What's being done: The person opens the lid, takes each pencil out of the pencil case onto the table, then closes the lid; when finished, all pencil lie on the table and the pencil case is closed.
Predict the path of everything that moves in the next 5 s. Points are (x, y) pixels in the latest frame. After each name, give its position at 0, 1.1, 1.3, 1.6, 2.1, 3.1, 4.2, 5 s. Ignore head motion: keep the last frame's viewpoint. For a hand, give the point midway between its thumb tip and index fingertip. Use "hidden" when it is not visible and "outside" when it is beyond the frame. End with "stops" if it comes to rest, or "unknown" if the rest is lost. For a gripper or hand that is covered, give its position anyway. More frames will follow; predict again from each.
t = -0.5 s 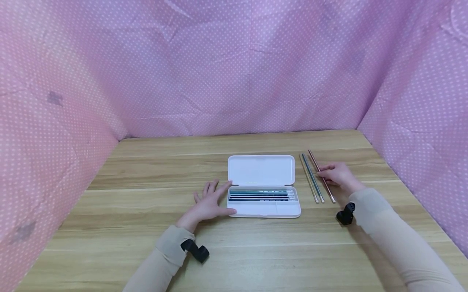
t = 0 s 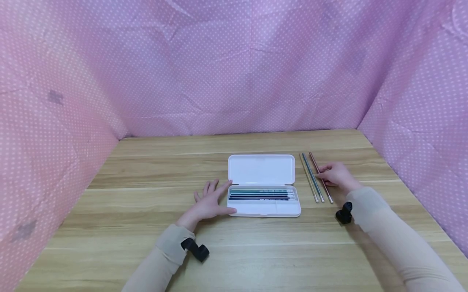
right hand: (317, 176) (316, 176) (316, 175) (316, 175) (315, 175) (289, 171) (260, 194) (260, 197)

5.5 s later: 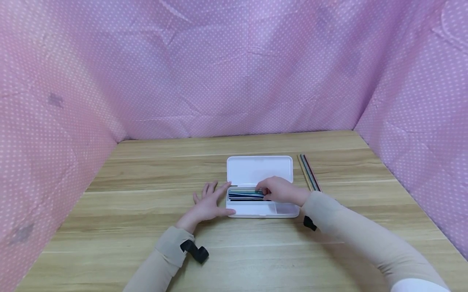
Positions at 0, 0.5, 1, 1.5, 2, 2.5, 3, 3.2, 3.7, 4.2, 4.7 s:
dark blue striped pencil: (257, 196) (260, 194) (260, 184) (267, 172) (272, 170) (285, 172) (295, 170) (299, 169) (312, 165) (320, 171) (322, 176)
right hand: (258, 198) (258, 197) (258, 187) (265, 174) (271, 171) (284, 172) (295, 170) (296, 168) (310, 163) (319, 170) (320, 176)

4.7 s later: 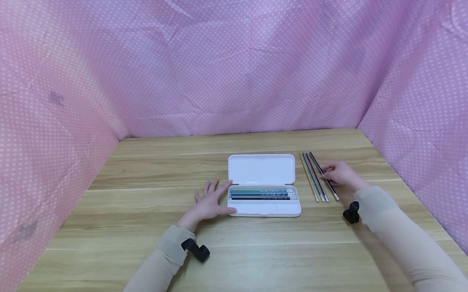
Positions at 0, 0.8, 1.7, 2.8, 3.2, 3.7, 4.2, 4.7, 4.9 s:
right hand: (322, 175) (320, 176) (321, 175) (292, 170) (274, 181) (262, 196) (262, 202) stops

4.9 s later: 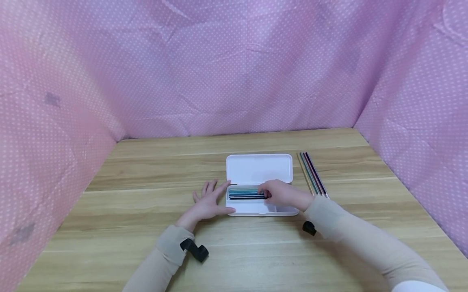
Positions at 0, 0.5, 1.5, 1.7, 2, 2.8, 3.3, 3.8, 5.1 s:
teal pencil: (249, 193) (249, 193) (249, 193) (249, 193) (249, 193) (260, 192) (263, 188) (262, 176) (294, 171)
right hand: (261, 200) (263, 201) (258, 199) (258, 195) (258, 196) (258, 199) (255, 193) (257, 181) (290, 173)

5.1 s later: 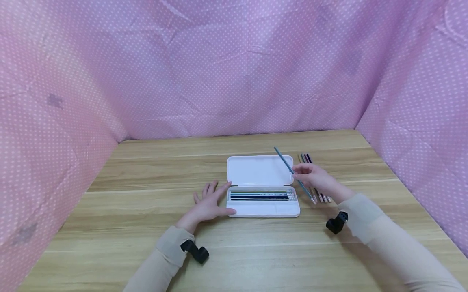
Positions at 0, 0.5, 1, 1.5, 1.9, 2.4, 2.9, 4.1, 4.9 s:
teal pencil: (295, 174) (310, 168) (326, 171) (328, 175) (327, 177) (325, 177) stops
right hand: (291, 175) (309, 167) (323, 168) (324, 174) (324, 177) (323, 176) (322, 175) (321, 174) (313, 168)

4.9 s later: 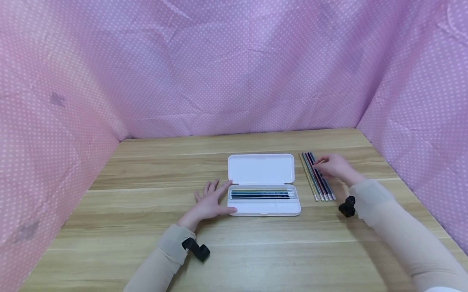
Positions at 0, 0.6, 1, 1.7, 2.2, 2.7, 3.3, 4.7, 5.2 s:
teal pencil: (261, 193) (261, 193) (261, 193) (261, 193) (261, 193) (255, 193) (257, 193) (265, 171) (270, 171)
right hand: (314, 167) (287, 174) (272, 181) (264, 194) (264, 197) (264, 197) (263, 196) (265, 176) (270, 174)

